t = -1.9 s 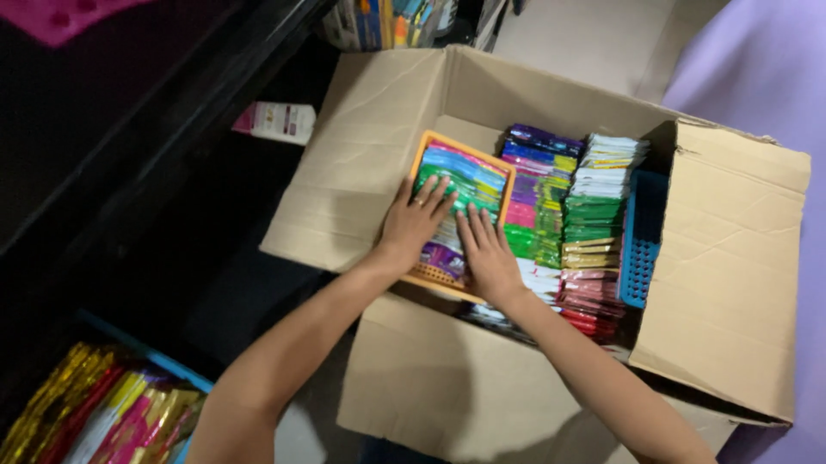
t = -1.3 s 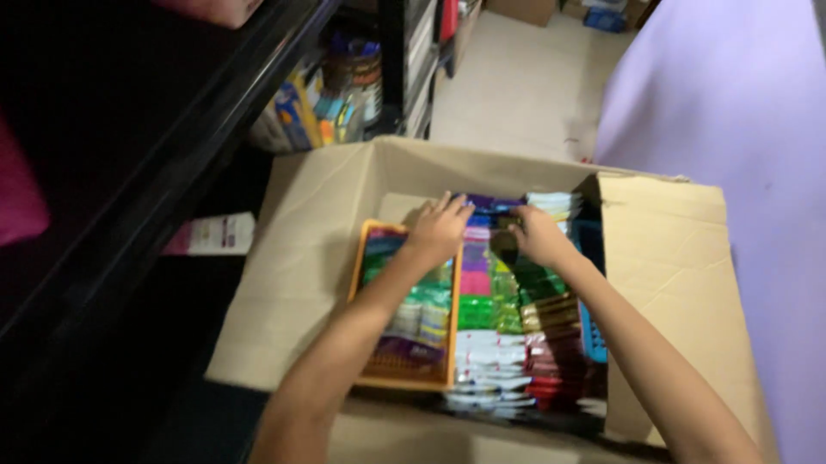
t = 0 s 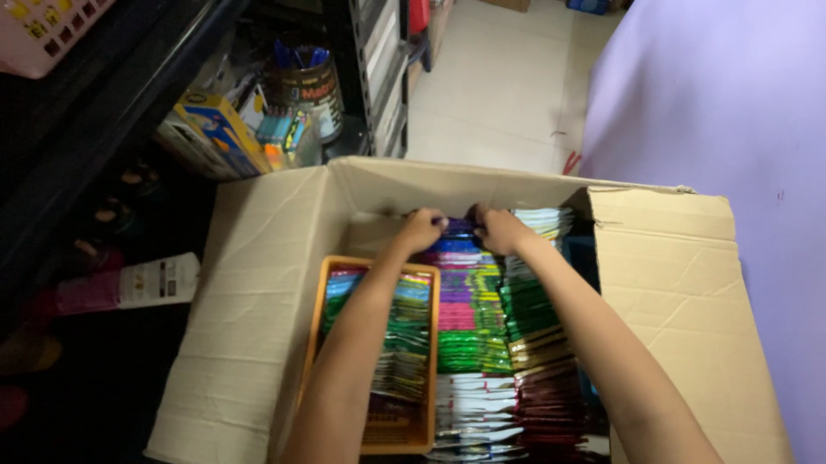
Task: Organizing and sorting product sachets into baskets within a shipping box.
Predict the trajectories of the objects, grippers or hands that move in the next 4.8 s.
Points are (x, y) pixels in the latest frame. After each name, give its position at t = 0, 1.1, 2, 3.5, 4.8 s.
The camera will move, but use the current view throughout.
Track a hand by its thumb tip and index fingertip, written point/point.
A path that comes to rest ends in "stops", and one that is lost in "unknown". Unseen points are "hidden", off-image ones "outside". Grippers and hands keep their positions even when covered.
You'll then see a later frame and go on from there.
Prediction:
bunch of purple sachets: (457, 227) (430, 255) (373, 363) (364, 378) (383, 362)
left hand: (447, 223)/(446, 223) (421, 255)/(407, 235) (355, 352)/(353, 349) (356, 352)/(362, 335) (353, 368)/(371, 276)
right hand: (479, 233)/(478, 221) (458, 268)/(456, 245) (393, 364)/(396, 345) (390, 396)/(373, 352) (399, 381)/(387, 302)

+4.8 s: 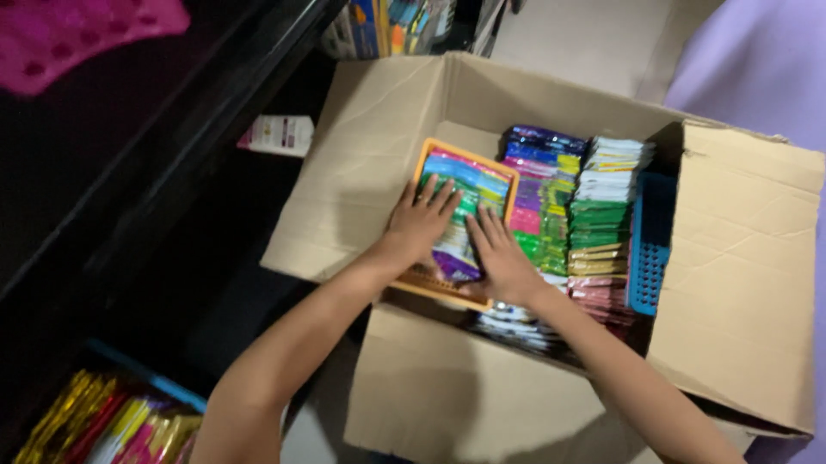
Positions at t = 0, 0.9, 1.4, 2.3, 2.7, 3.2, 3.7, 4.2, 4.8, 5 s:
bunch of purple sachets: hidden (544, 167) (535, 174) (544, 165) (533, 182) (504, 225) (451, 284) (448, 293) (458, 275) (455, 275)
left hand: (425, 269)/(458, 188) (511, 166)/(515, 160) (525, 176)/(520, 159) (530, 159)/(525, 155) (515, 182)/(541, 147) (480, 216)/(485, 204) (432, 273)/(429, 270) (429, 282)/(434, 272) (435, 295)/(431, 287) (436, 297)/(433, 285)
right hand: (466, 288)/(471, 213) (583, 173)/(574, 156) (569, 170)/(559, 160) (561, 180)/(562, 157) (557, 192)/(550, 176) (525, 232)/(518, 210) (472, 294)/(471, 281) (464, 300)/(465, 286) (444, 308)/(442, 294) (444, 303)/(442, 292)

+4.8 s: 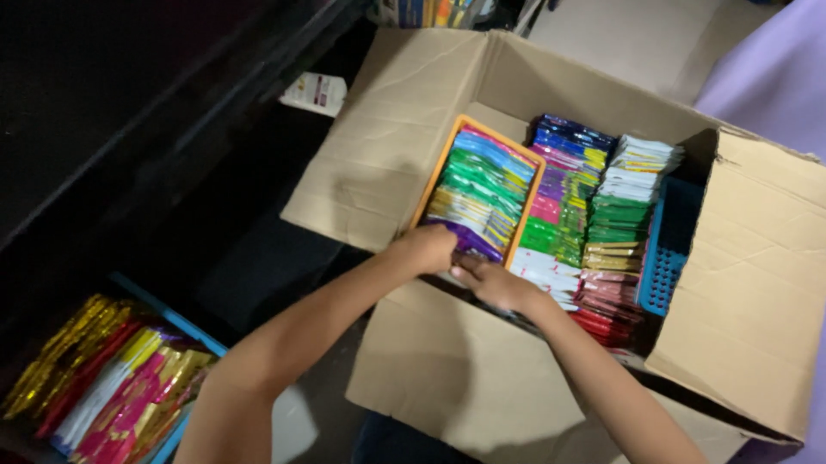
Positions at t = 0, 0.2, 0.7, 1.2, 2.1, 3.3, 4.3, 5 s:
bunch of purple sachets: (470, 244) (467, 244) (473, 250) (451, 272) hidden hidden hidden hidden
bunch of purple sachets: hidden hidden hidden hidden (556, 166) (562, 166) (567, 140) (557, 143)
left hand: (445, 260)/(442, 253) (446, 261)/(445, 250) (455, 259)/(461, 254) (534, 180)/(536, 165) (539, 166)/(540, 165) (539, 167)/(537, 163) (536, 158)/(526, 161) (537, 147)/(536, 152)
right hand: (454, 270)/(453, 260) (455, 266)/(453, 257) (478, 278)/(470, 273) (562, 193)/(562, 181) (581, 177)/(576, 160) (581, 177)/(580, 165) (594, 156)/(596, 160) (588, 159)/(589, 156)

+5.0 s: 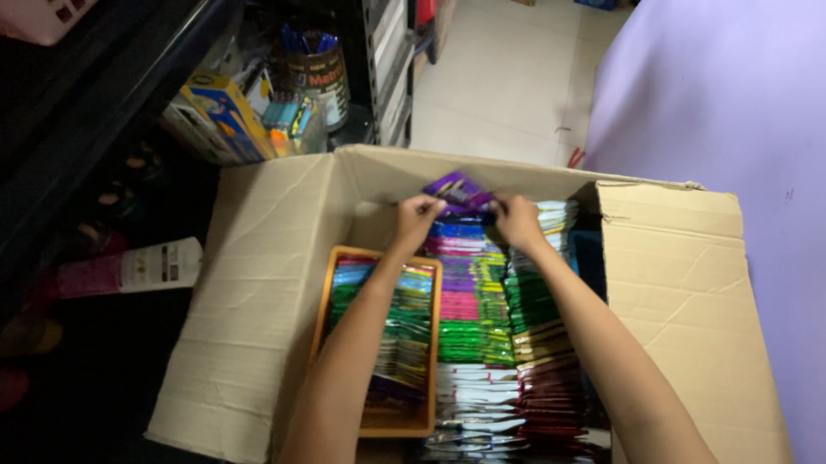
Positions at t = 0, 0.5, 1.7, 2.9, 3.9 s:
bunch of purple sachets: (460, 195) (468, 188) (450, 236) (502, 331) (485, 339)
left hand: (442, 203)/(443, 207) (434, 199)/(435, 204) (452, 234)/(437, 224) (482, 339)/(483, 314) (462, 333)/(463, 326)
right hand: (492, 203)/(492, 199) (495, 195)/(500, 196) (484, 237)/(483, 230) (531, 345)/(525, 322) (521, 349)/(511, 337)

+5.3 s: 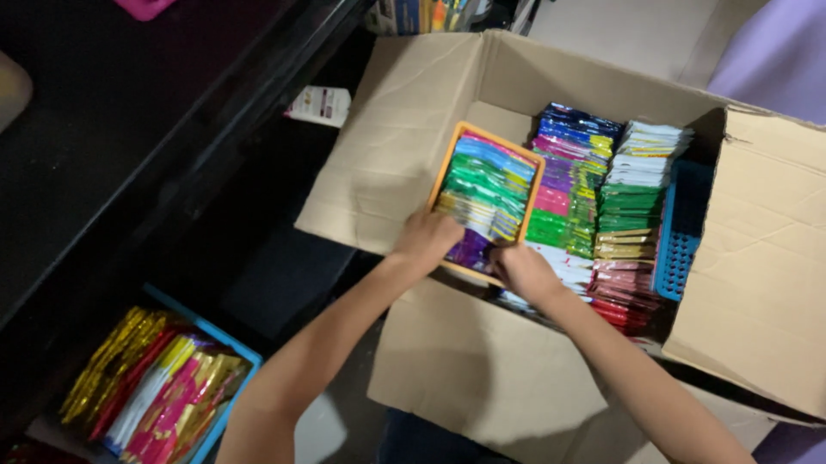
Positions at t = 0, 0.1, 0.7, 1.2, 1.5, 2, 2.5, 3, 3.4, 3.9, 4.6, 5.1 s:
orange basket of sachets: (481, 202) (481, 202) (475, 215) (479, 213) (485, 212) (454, 205) (318, 300) (248, 344) (255, 319) (225, 307) (201, 286) (203, 276)
left hand: (443, 235)/(442, 239) (460, 228)/(458, 224) (481, 195)/(450, 166) (469, 210)/(443, 180) (461, 200)/(442, 169) (396, 211)/(394, 173) (267, 349)/(252, 307) (195, 405)/(176, 369) (227, 348)/(210, 326) (250, 373)/(202, 362) (232, 367)/(230, 340) (236, 371)/(221, 337)
right hand: (495, 265)/(495, 267) (508, 249)/(505, 248) (505, 244)/(513, 226) (507, 234)/(530, 220) (517, 232)/(530, 221) (516, 229)/(526, 202) (404, 279)/(391, 236) (316, 314)/(299, 280) (299, 341)/(283, 300) (294, 310)/(283, 280) (271, 299)/(260, 270) (275, 312)/(264, 268)

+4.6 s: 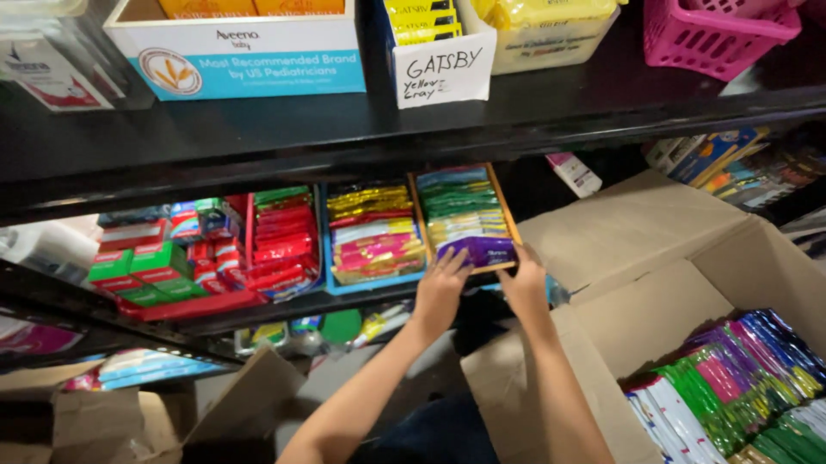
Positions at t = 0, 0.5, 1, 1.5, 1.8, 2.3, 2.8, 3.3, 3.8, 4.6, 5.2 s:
empty blue basket: outside outside outside outside outside outside outside outside outside (699, 388) (744, 440)
large cardboard box: (697, 354) (697, 354) (697, 354) (697, 354) (697, 354) (756, 421) (768, 422) (743, 416) (801, 438) (804, 422) (804, 422)
left hand: (456, 281)/(470, 265) (456, 285)/(469, 258) (529, 251)/(528, 245) outside outside outside outside outside outside (674, 348)/(692, 325) (728, 381)/(729, 326)
right hand: (504, 264)/(515, 241) (492, 274)/(520, 242) (550, 254)/(560, 224) (825, 225)/outside outside outside outside outside outside (738, 440)/(754, 439) outside

